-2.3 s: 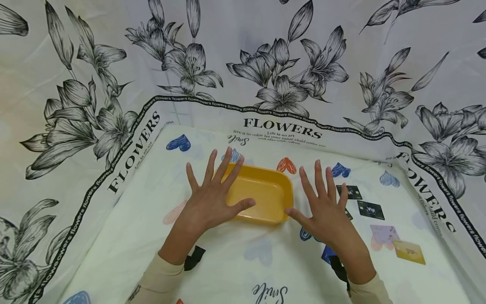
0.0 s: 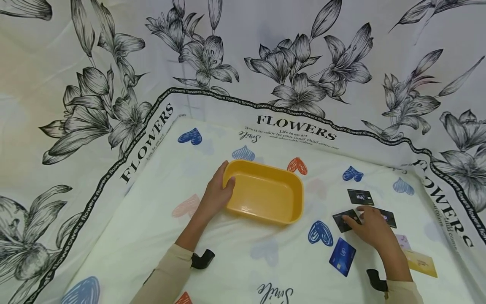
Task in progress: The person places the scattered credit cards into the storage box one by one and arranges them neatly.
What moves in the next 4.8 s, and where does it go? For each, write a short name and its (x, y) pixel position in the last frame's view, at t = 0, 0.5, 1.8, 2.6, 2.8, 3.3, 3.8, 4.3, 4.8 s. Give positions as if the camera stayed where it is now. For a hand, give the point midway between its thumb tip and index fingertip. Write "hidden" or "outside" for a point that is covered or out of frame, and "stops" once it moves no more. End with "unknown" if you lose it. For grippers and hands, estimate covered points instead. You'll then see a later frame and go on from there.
black VIP card: (346, 220) (342, 220) (335, 208) (323, 192) (318, 190) (306, 185) (287, 182) (270, 182) (258, 181)
right hand: (348, 214) (349, 216) (344, 208) (334, 191) (328, 188) (314, 182) (296, 176) (277, 177) (265, 176)

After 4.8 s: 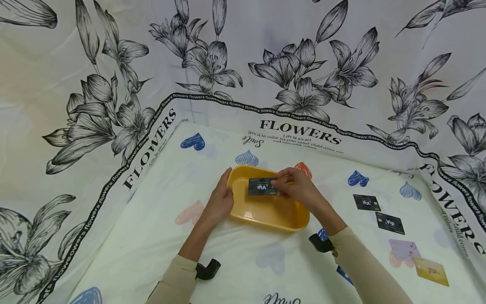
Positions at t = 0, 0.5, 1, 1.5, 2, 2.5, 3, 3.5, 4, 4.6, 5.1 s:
black VIP card: (263, 187) (252, 189) stops
right hand: (270, 182) (259, 186) (255, 188) (254, 190) (257, 189) (310, 184) (377, 199) (391, 204) (375, 200) (374, 202) (380, 199)

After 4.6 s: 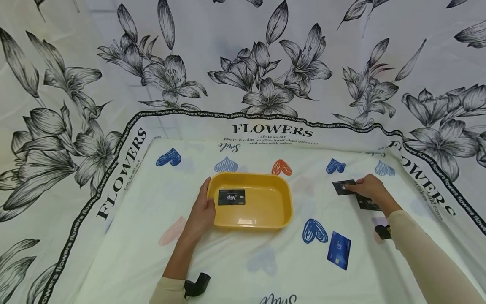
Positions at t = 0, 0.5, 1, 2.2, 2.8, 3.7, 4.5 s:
black VIP card: (345, 187) (347, 187) (348, 189) (298, 186) (274, 189) (262, 194) (260, 197)
right hand: (352, 187) (356, 184) (355, 185) (305, 178) (279, 183) (264, 189) (263, 196)

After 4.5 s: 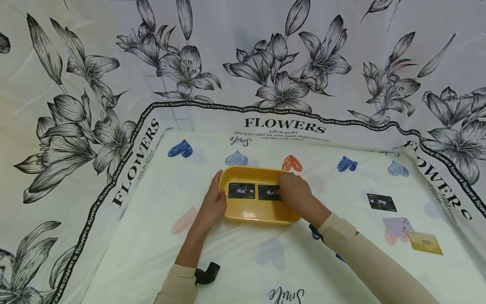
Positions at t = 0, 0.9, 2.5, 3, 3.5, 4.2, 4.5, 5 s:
black VIP card: (382, 203) (382, 203) hidden (381, 202) (376, 199) (367, 194) (349, 188) (314, 187)
right hand: (273, 191) (302, 179) unknown

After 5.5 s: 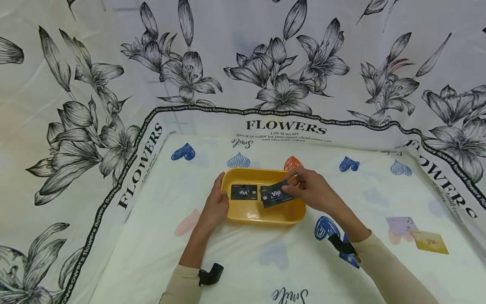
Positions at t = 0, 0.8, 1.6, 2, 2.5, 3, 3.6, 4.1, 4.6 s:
black VIP card: (276, 194) (248, 208) (244, 210) stops
right hand: (280, 186) (250, 202) (247, 207) (247, 206) (295, 200) (367, 227) (346, 237) (343, 244) (344, 245)

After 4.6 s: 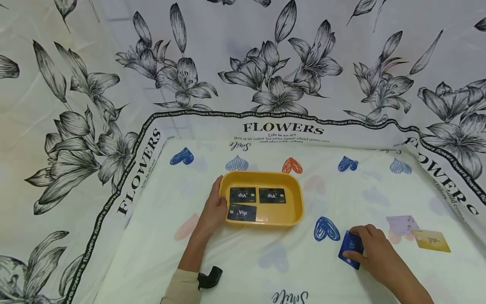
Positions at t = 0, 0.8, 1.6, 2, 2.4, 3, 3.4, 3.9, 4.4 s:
blue VIP card: (351, 250) (346, 254) (344, 241) (327, 219) (294, 201) (276, 206) (269, 209) (266, 212) (265, 217)
right hand: (343, 245) (351, 240) (353, 232) (340, 207) (308, 190) (287, 196) (277, 199) (272, 203) (276, 209)

